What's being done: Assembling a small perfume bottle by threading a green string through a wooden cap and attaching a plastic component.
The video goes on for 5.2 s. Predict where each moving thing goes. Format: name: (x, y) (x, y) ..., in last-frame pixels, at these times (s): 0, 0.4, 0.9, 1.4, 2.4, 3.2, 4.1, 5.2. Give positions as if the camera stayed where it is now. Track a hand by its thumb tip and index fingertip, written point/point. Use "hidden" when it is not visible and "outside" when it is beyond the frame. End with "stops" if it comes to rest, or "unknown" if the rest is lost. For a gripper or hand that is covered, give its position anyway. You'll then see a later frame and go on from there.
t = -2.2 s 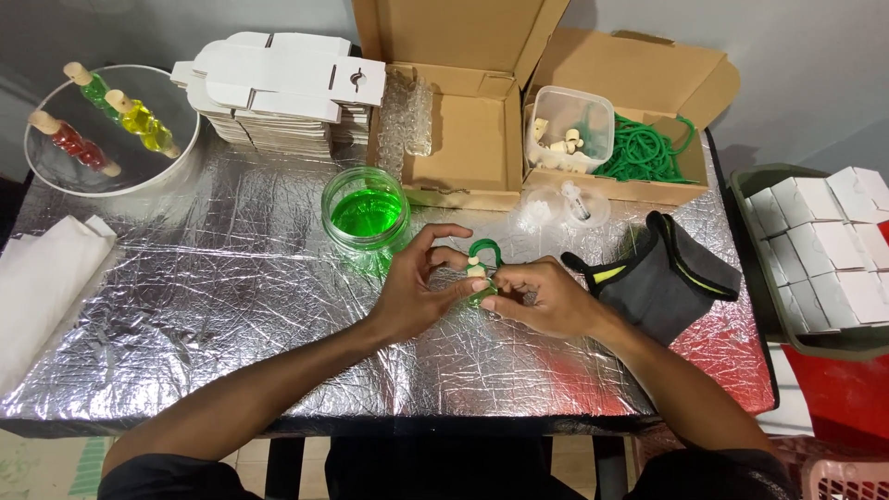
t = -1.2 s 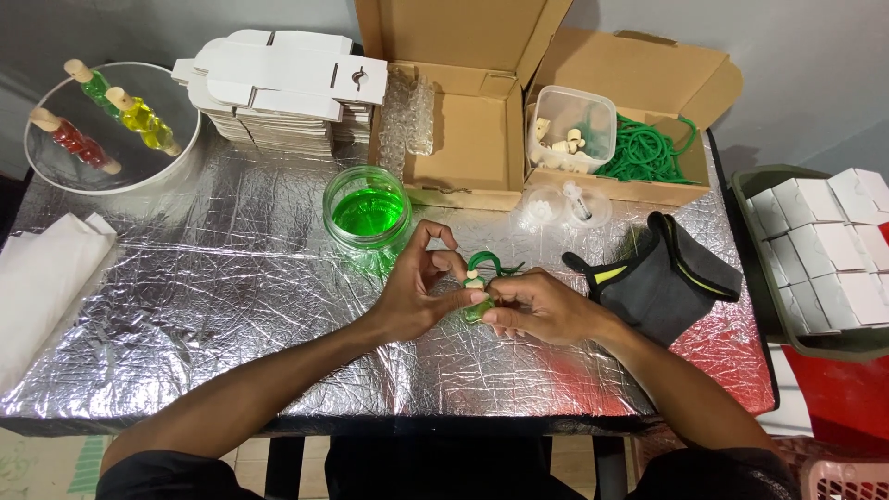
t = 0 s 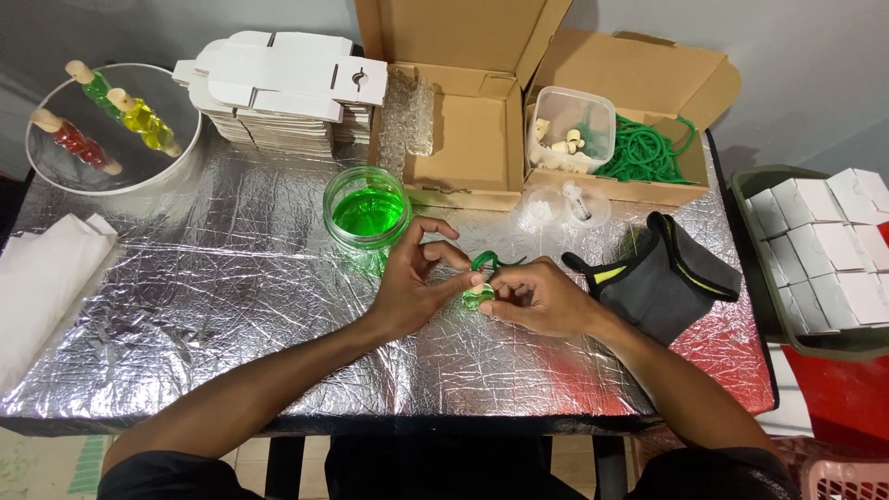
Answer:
left hand: (481, 281)/(456, 238) (484, 287)/(463, 250) (488, 303)/(481, 265) (486, 307)/(488, 268) (486, 303)/(492, 293) (483, 299)/(485, 292) (490, 297)/(489, 295) (490, 310)/(491, 288)
right hand: (491, 308)/(498, 311) (489, 307)/(487, 299) (493, 292)/(482, 283) (485, 302)/(482, 298) (520, 279)/(515, 279) (624, 209)/(622, 214) (575, 253)/(571, 241) (499, 296)/(481, 271)

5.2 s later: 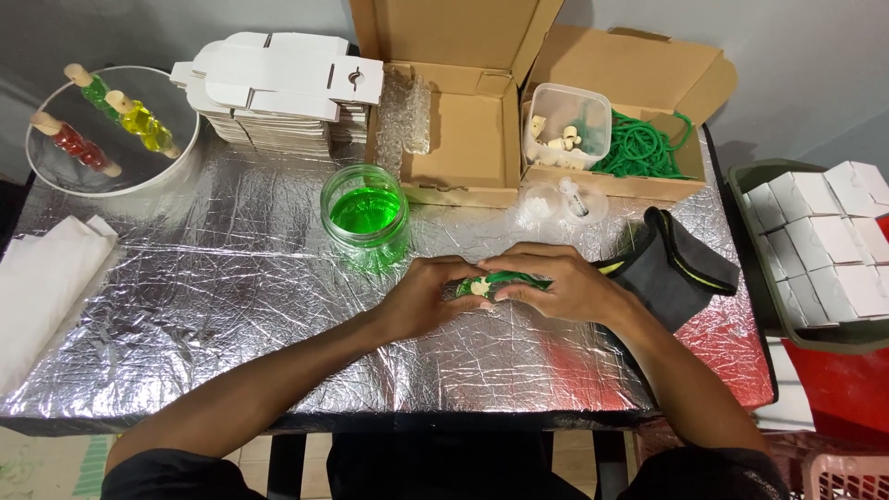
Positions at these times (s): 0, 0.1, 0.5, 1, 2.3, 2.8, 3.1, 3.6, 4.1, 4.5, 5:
small green perfume bottle with wooden cap and green string: (476, 287) (477, 288) (475, 287) (467, 277) (465, 266) (465, 270) (465, 270) (467, 268) (466, 276) (462, 273) (461, 262)
left hand: (488, 307)/(489, 285) (488, 308)/(488, 286) (484, 301)/(490, 259) (474, 284)/(481, 270) (476, 276)/(475, 256) (478, 288)/(479, 252) (479, 288)/(482, 254) (477, 280)/(482, 254) (479, 287)/(485, 268) (478, 280)/(480, 264) (469, 268)/(475, 256)
right hand: (497, 294)/(479, 268) (494, 295)/(476, 274) (495, 293)/(479, 277) (502, 288)/(493, 274) (486, 275)/(478, 261) (479, 281)/(472, 268) (484, 273)/(474, 264) (489, 273)/(482, 268) (499, 274)/(495, 274) (512, 253)/(501, 255) (524, 241)/(519, 247)

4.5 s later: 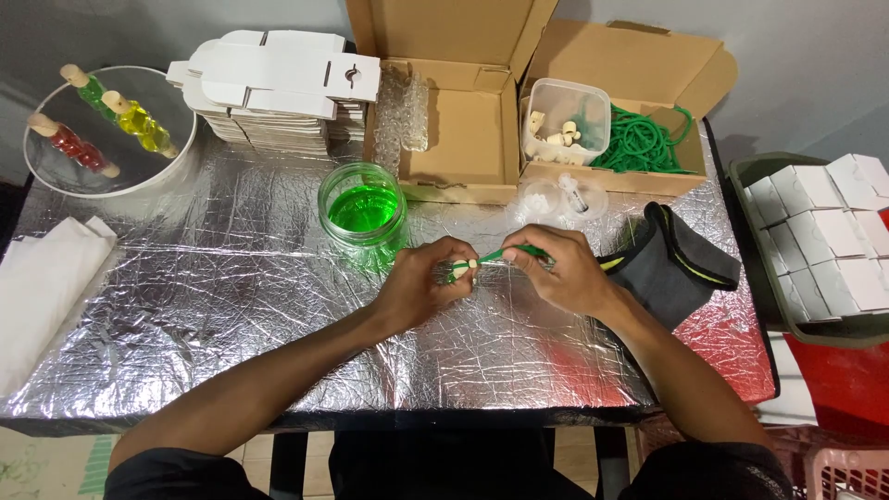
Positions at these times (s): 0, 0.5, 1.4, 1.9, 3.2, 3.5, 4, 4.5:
small green perfume bottle with wooden cap and green string: (461, 269) (460, 258) (462, 269) (467, 271) (490, 240) (488, 246) stops
left hand: (477, 277)/(479, 261) (468, 265)/(474, 253) (473, 279)/(478, 267) (477, 280)/(477, 227) (479, 284)/(486, 268) (418, 182)/(422, 166) (349, 108)/(354, 80) (348, 102)/(355, 78)
right hand: (510, 249)/(500, 252) (523, 238)/(518, 243) (643, 201)/(625, 216) (477, 296)/(462, 261) (501, 260)/(494, 229) (497, 253)/(504, 220) (504, 256)/(509, 220) (508, 253)/(507, 224)

